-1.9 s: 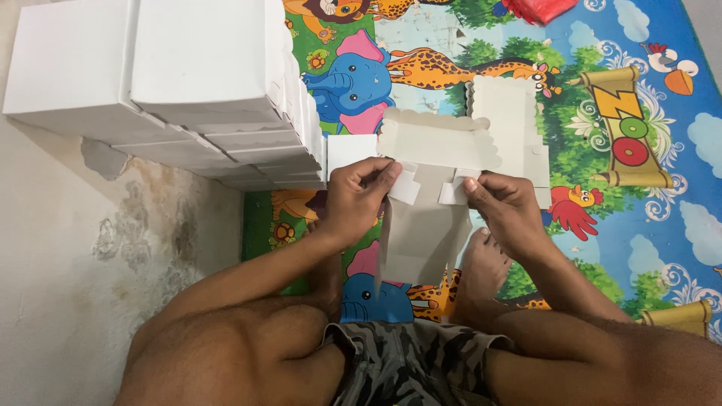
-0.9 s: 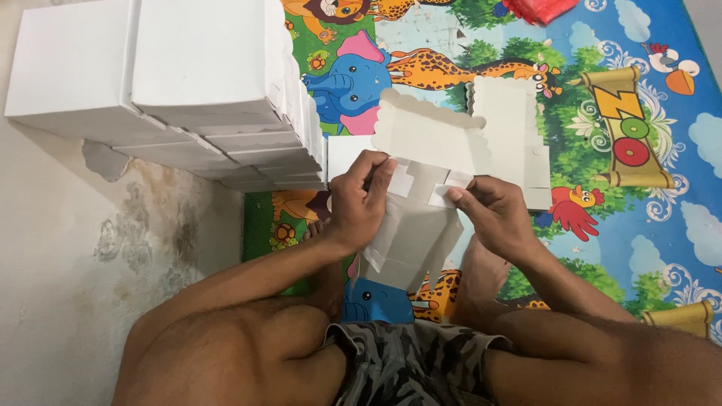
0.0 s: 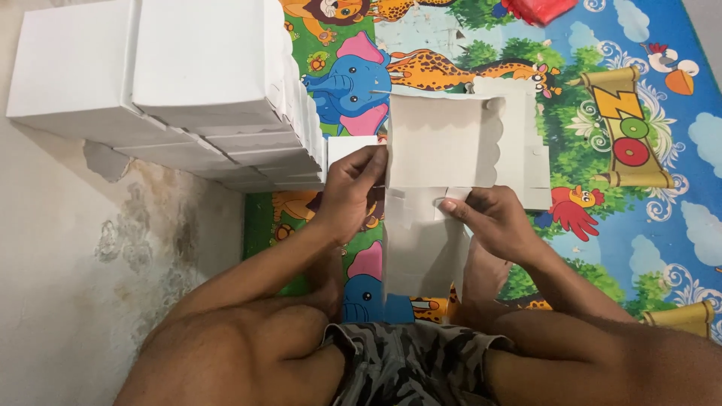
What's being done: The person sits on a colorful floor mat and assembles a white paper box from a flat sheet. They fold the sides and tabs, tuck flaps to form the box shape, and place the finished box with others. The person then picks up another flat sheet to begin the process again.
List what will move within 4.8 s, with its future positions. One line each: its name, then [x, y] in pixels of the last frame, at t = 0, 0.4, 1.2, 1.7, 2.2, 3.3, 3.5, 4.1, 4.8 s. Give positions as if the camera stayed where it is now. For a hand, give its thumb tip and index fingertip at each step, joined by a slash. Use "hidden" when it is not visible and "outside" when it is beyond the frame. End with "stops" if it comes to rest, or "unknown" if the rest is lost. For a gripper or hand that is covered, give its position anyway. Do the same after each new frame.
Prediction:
white scalloped paper box: [435, 192] [435, 194] [438, 211] [425, 215] [438, 214] [413, 224] [421, 224] [426, 204] [431, 185]
left hand: [387, 152]/[402, 153] [396, 165]/[398, 171] [406, 185]/[410, 198] [401, 181]/[406, 187] [404, 180]/[418, 164] [402, 170]/[399, 185] [414, 181]/[412, 189] [403, 170]/[407, 162] [426, 180]/[421, 167]
right hand: [445, 204]/[447, 216] [520, 164]/[456, 180] [478, 176]/[464, 218] [465, 185]/[462, 214] [467, 180]/[465, 192] [457, 193]/[453, 186] [461, 189]/[458, 186] [450, 202]/[458, 162] [431, 194]/[441, 180]

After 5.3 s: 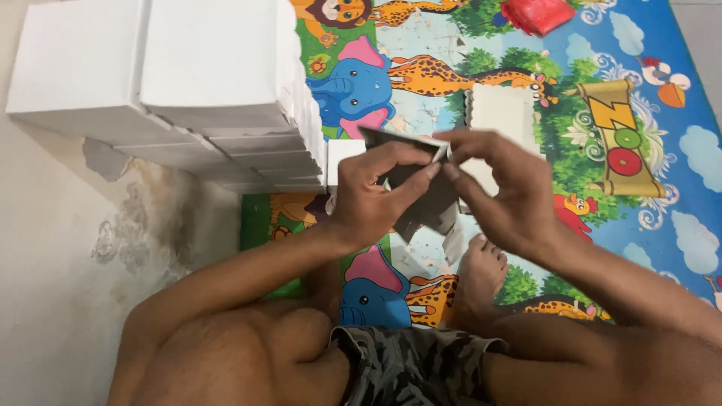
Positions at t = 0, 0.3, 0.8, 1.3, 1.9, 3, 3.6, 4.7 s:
white scalloped paper box: [422, 186] [442, 148] [428, 164] [426, 159] [430, 164] [429, 188] [493, 140] [462, 161]
left hand: [435, 168]/[433, 159] [457, 156]/[456, 150] [443, 197]/[440, 192] [445, 200]/[446, 189] [445, 197]/[445, 180] [430, 162]/[429, 164] [441, 175]/[439, 176] [435, 162]/[429, 158]
right hand: [447, 163]/[453, 160] [496, 143]/[494, 136] [472, 180]/[483, 168] [466, 175]/[482, 175] [475, 188]/[477, 190] [430, 215]/[455, 135] [607, 103]/[591, 61] [472, 145]/[470, 152]

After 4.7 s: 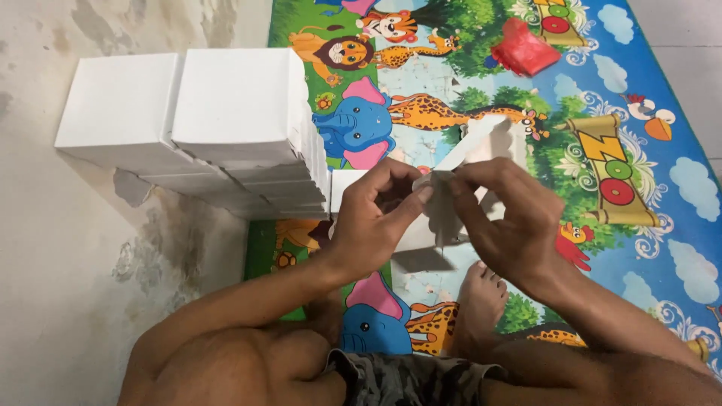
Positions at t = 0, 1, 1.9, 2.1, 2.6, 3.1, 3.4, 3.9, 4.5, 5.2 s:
white scalloped paper box: [451, 192] [449, 187] [451, 190] [452, 188] [450, 190] [444, 203] [438, 203] [434, 209] [436, 208] [431, 152]
left hand: [427, 192]/[422, 188] [431, 192]/[430, 183] [429, 191]/[429, 181] [432, 195]/[432, 182] [431, 193]/[431, 182] [434, 197]/[430, 187] [440, 204]/[438, 189] [441, 208]/[428, 198] [454, 230]/[438, 149] [406, 173]/[396, 152]
right hand: [460, 178]/[458, 184] [442, 199]/[444, 187] [446, 198]/[450, 186] [450, 197]/[452, 185] [460, 192]/[457, 185] [439, 199]/[442, 192] [450, 199]/[447, 194] [449, 197]/[449, 194] [454, 192]/[449, 194] [488, 194]/[491, 179]

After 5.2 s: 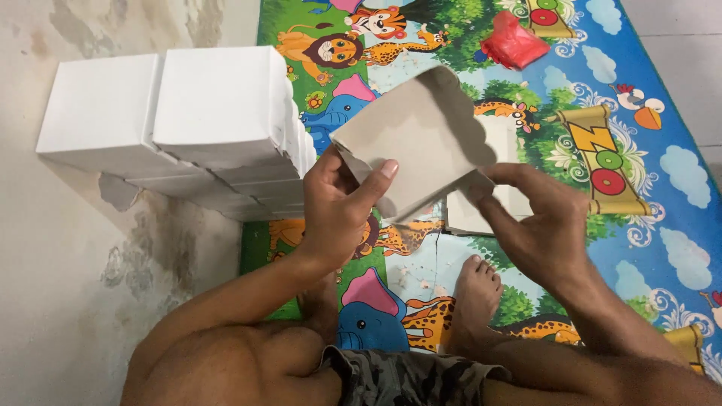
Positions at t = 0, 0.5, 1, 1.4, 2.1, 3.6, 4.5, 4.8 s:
white scalloped paper box: [415, 147] [461, 184] [390, 183] [390, 189] [382, 197] [381, 214] [372, 211] [370, 208]
left hand: [391, 168]/[380, 147] [436, 209]/[451, 204] [404, 190]/[414, 174] [409, 192]/[412, 184] [406, 199]/[401, 176] [331, 200]/[342, 198] [325, 209]/[341, 210] [325, 215]/[342, 213]
right hand: [474, 187]/[477, 172] [452, 199]/[459, 197] [430, 209]/[446, 195] [457, 206]/[464, 208] [448, 194]/[451, 191] [449, 193]/[448, 186] [447, 193]/[449, 186] [442, 197]/[444, 186]

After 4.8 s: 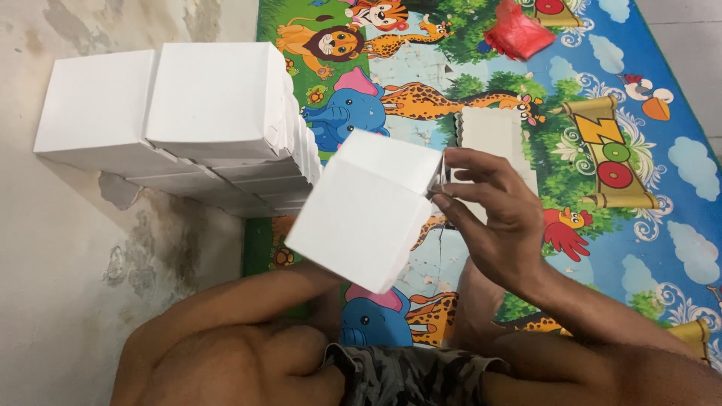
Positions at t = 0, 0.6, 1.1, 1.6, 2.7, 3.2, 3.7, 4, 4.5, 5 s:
white scalloped paper box: [368, 206] [365, 207] [368, 222] [365, 194] [359, 194] [358, 191] [369, 175] [369, 182] stops
left hand: [324, 212]/[341, 211] [327, 223]/[345, 220] [329, 228]/[351, 222] [385, 220]/[422, 195] [412, 210]/[417, 184] [386, 191]/[397, 174] [407, 194]/[406, 161] [413, 196]/[414, 172] [417, 205]/[418, 191] [412, 201]/[408, 182]
right hand: [438, 197]/[440, 186] [428, 226]/[443, 214] [415, 230]/[445, 223] [412, 217]/[434, 212] [413, 215]/[432, 201] [438, 196]/[431, 190] [425, 200]/[429, 193] [437, 194]/[435, 187] [436, 193]/[435, 185] [436, 200]/[435, 196]

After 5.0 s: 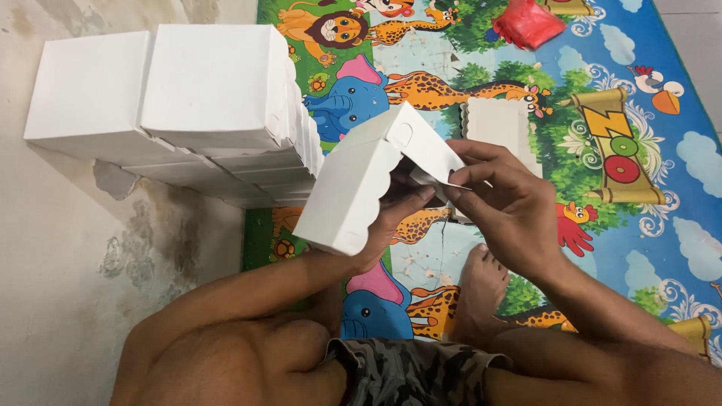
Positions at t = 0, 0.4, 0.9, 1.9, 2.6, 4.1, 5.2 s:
white scalloped paper box: [377, 175] [375, 176] [375, 172] [389, 178] [439, 193] [396, 195] [391, 190]
left hand: [425, 192]/[420, 172] [431, 195]/[429, 184] [431, 196]/[436, 178] [412, 221]/[442, 213] [380, 155]/[384, 174] [417, 191]/[421, 165] [419, 204]/[421, 174]
right hand: [450, 190]/[450, 187] [450, 191]/[444, 178] [443, 198]/[439, 181] [519, 179]/[505, 138] [516, 162]/[505, 167] [444, 195]/[444, 191] [448, 199]/[438, 191]

